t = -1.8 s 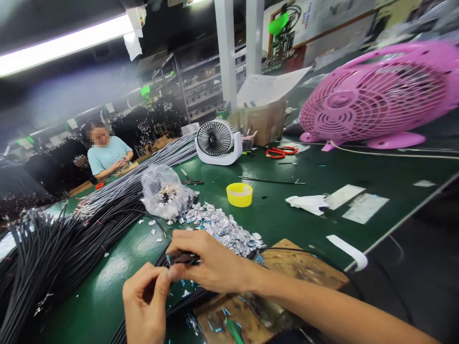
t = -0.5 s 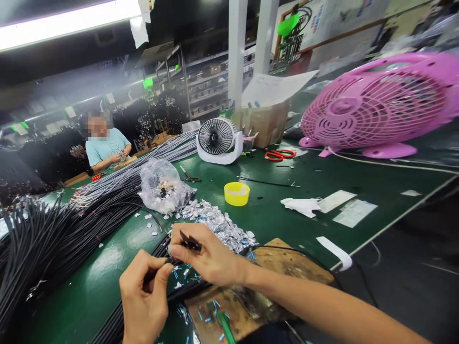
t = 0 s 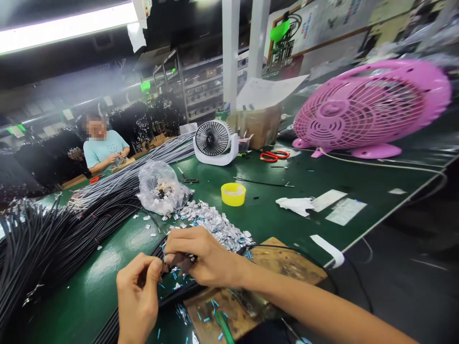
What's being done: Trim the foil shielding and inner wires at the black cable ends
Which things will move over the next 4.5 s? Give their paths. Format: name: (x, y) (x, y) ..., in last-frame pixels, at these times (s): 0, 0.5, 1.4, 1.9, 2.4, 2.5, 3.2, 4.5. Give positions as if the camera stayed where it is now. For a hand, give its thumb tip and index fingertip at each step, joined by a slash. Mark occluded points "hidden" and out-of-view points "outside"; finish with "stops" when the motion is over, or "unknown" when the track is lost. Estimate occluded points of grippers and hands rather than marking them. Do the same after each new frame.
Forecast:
small black thread snips: (186, 260) (186, 226) (189, 242) (195, 266) (191, 238) (192, 238) (192, 242) (190, 251)
left hand: (158, 257)/(165, 279) (164, 253)/(167, 271) (165, 255)/(171, 270) (161, 251)/(168, 268) (165, 255)/(167, 272) (167, 255)/(168, 271) (164, 255)/(167, 272) (162, 254)/(169, 265)
right hand: (168, 256)/(176, 266) (169, 238)/(187, 246) (172, 243)/(174, 253) (175, 252)/(176, 265) (171, 244)/(182, 255) (171, 244)/(182, 256) (169, 246)/(182, 260) (175, 246)/(174, 256)

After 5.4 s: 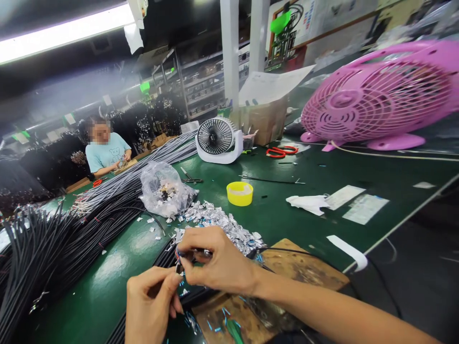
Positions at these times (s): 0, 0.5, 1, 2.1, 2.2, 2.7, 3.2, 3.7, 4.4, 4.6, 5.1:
small black thread snips: (201, 254) (194, 236) (193, 255) (197, 252) (197, 253) (192, 252) (183, 268) (218, 196) (200, 236) (206, 237) (202, 250)
black cable: (158, 289) (154, 293) (146, 298) (145, 292) (144, 291) (151, 293) (155, 283) (154, 285) stops
left hand: (180, 268)/(190, 284) (174, 271)/(174, 286) (157, 272)/(165, 281) (159, 267)/(162, 271) (159, 267)/(164, 272) (170, 269)/(173, 281) (171, 263)/(181, 279) (173, 263)/(170, 285) (172, 263)/(172, 275) (167, 265)/(171, 266) (164, 263)/(176, 283)
right hand: (183, 259)/(185, 265) (174, 251)/(193, 262) (172, 253)/(169, 266) (170, 250)/(171, 263) (170, 251)/(171, 263) (167, 259)/(182, 265) (173, 257)/(191, 265) (185, 210)/(201, 226) (174, 231)/(182, 242) (177, 233)/(178, 242) (177, 250)/(176, 258)

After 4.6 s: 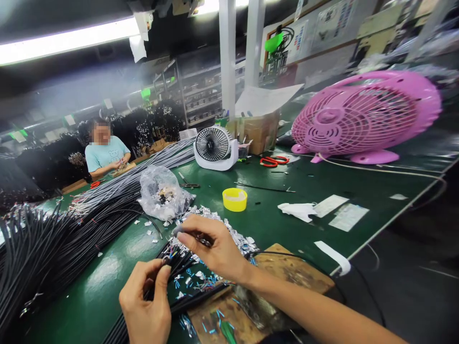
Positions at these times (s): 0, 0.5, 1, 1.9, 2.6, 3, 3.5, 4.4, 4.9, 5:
small black thread snips: (204, 239) (200, 251) (199, 261) (198, 251) (194, 246) (194, 250) (197, 254) (192, 251) (201, 254) (201, 253)
black cable: (150, 286) (150, 288) (149, 289) (149, 290) (155, 286) (148, 289) (148, 289) (154, 288) (165, 276) (166, 277)
left hand: (165, 265)/(169, 267) (163, 263)/(174, 283) (166, 263)/(173, 281) (166, 266)/(172, 283) (169, 268)/(173, 281) (161, 264)/(169, 287) (162, 263)/(170, 283) (168, 262)/(173, 295) (163, 263)/(165, 295) (163, 263)/(166, 296)
right hand: (176, 234)/(176, 243) (175, 251)/(174, 259) (179, 250)/(173, 255) (175, 253)/(179, 264) (183, 249)/(179, 258) (173, 251)/(172, 258) (177, 253)/(177, 262) (178, 256)/(181, 263) (178, 259)/(170, 259) (178, 259)/(170, 258)

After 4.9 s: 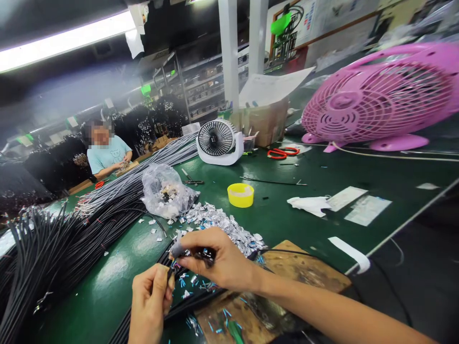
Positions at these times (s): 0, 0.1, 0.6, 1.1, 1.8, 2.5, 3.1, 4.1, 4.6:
small black thread snips: (204, 254) (204, 254) (205, 254) (207, 256) (203, 263) (206, 269) (208, 281) (204, 265) (204, 252)
black cable: (168, 277) (168, 278) (170, 278) (169, 279) (168, 277) (170, 280) (165, 276) (158, 289) (163, 282)
left hand: (165, 264)/(169, 295) (165, 264)/(169, 296) (167, 266)/(170, 297) (167, 267)/(171, 299) (166, 265)/(171, 296) (167, 267)/(169, 302) (164, 264)/(165, 299) (171, 266)/(171, 276) (171, 268)/(179, 288)
right hand: (180, 260)/(172, 260) (180, 259)/(172, 259) (181, 260)/(173, 262) (182, 262)/(173, 264) (182, 269)/(169, 262) (180, 264)/(174, 269) (184, 266)/(175, 259) (184, 258)/(173, 256) (180, 255)/(172, 248)

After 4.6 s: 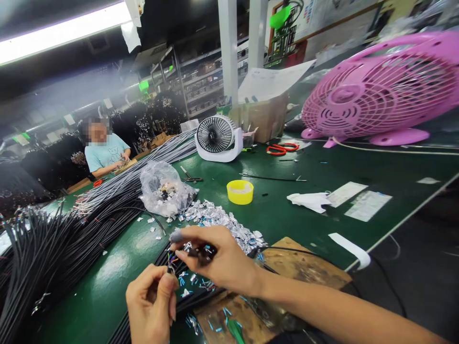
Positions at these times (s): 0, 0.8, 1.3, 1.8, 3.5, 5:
small black thread snips: (203, 252) (197, 285) (198, 255) (205, 262) hidden (226, 189)
black cable: (161, 283) (162, 280) (165, 285) (169, 281) (147, 302) hidden
left hand: (170, 268)/(178, 288) (173, 267)/(176, 285) (177, 271)/(181, 302) (168, 268)/(175, 297) (165, 271)/(171, 258) (162, 257)/(167, 239)
right hand: (178, 255)/(170, 248) (186, 266)/(166, 252) (179, 268)/(169, 259) (179, 269)/(163, 262) unknown

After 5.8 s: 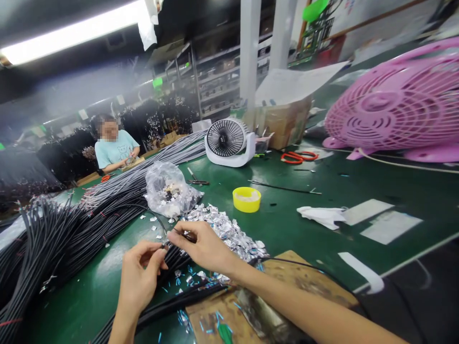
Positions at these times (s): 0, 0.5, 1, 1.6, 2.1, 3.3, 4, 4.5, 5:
small black thread snips: (186, 235) (184, 236) (185, 242) (187, 250) (187, 250) hidden hidden hidden (179, 236)
black cable: (147, 260) (151, 274) (147, 271) (143, 272) (143, 273) hidden hidden hidden (156, 253)
left hand: (164, 247)/(165, 242) (170, 259)/(173, 265) (160, 252)/(171, 259) (155, 250)/(166, 260) (159, 257)/(163, 259) unknown
right hand: (167, 232)/(178, 248) (162, 234)/(183, 254) (163, 242)/(165, 237) (168, 245)/(164, 250) (168, 244)/(165, 250) unknown

